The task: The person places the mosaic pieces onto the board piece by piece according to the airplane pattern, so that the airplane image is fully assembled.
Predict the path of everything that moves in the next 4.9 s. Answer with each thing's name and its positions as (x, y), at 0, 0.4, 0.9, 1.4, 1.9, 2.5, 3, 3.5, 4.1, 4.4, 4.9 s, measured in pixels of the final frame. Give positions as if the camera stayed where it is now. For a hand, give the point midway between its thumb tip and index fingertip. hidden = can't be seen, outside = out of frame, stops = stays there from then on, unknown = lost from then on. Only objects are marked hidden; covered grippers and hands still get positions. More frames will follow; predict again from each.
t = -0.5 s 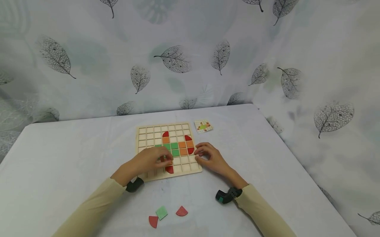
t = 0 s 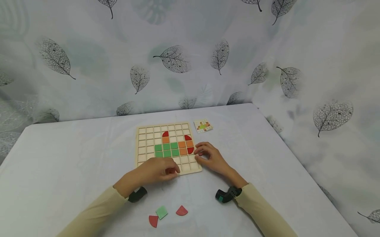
red quarter-circle mosaic piece: (182, 211) (182, 211) (182, 211) (182, 210) (181, 207) (175, 195) (163, 183) (155, 172) (151, 164) (149, 157) (150, 152)
left hand: (178, 176) (184, 195) (187, 214) (184, 212) (184, 208) (177, 195) (166, 185) (158, 174) (154, 165) (151, 159) (152, 152)

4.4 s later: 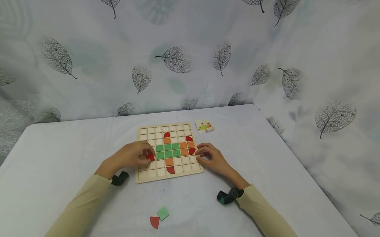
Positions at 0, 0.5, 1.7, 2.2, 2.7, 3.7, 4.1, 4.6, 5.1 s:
red quarter-circle mosaic piece: (150, 157) (152, 152) stops
left hand: (152, 159) (153, 153) (154, 151) (153, 152) (154, 152) (152, 151) (155, 157) (158, 167) (162, 182)

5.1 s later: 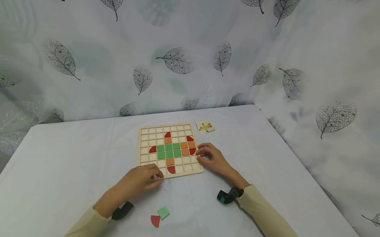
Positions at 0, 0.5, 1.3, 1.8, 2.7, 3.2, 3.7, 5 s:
green square mosaic piece: (164, 213) (164, 213) (162, 209) (162, 205) (156, 193) (151, 178) (151, 168) (153, 157)
left hand: (163, 181) (170, 206) (167, 211) (164, 208) (158, 194) (152, 179) (152, 169) (153, 159)

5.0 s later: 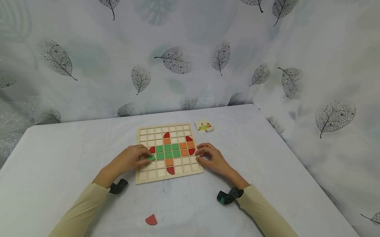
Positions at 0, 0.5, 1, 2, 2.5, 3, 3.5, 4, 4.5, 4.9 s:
red quarter-circle mosaic piece: (151, 220) (151, 220) (151, 220) (151, 220) (151, 220) (151, 220) (152, 220) (152, 212) (149, 199) (142, 188)
left hand: (152, 160) (153, 160) (152, 165) (154, 183) (158, 206) (155, 224) (153, 222) (155, 215) (151, 201) (145, 188)

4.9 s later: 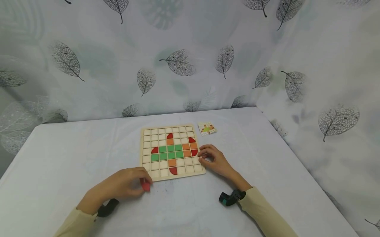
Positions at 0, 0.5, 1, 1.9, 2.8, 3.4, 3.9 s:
red quarter-circle mosaic piece: (146, 187) (142, 175) (143, 164) (146, 158) stops
left hand: (148, 188) (144, 176) (145, 165) (148, 158) (149, 160) (146, 158) (147, 156)

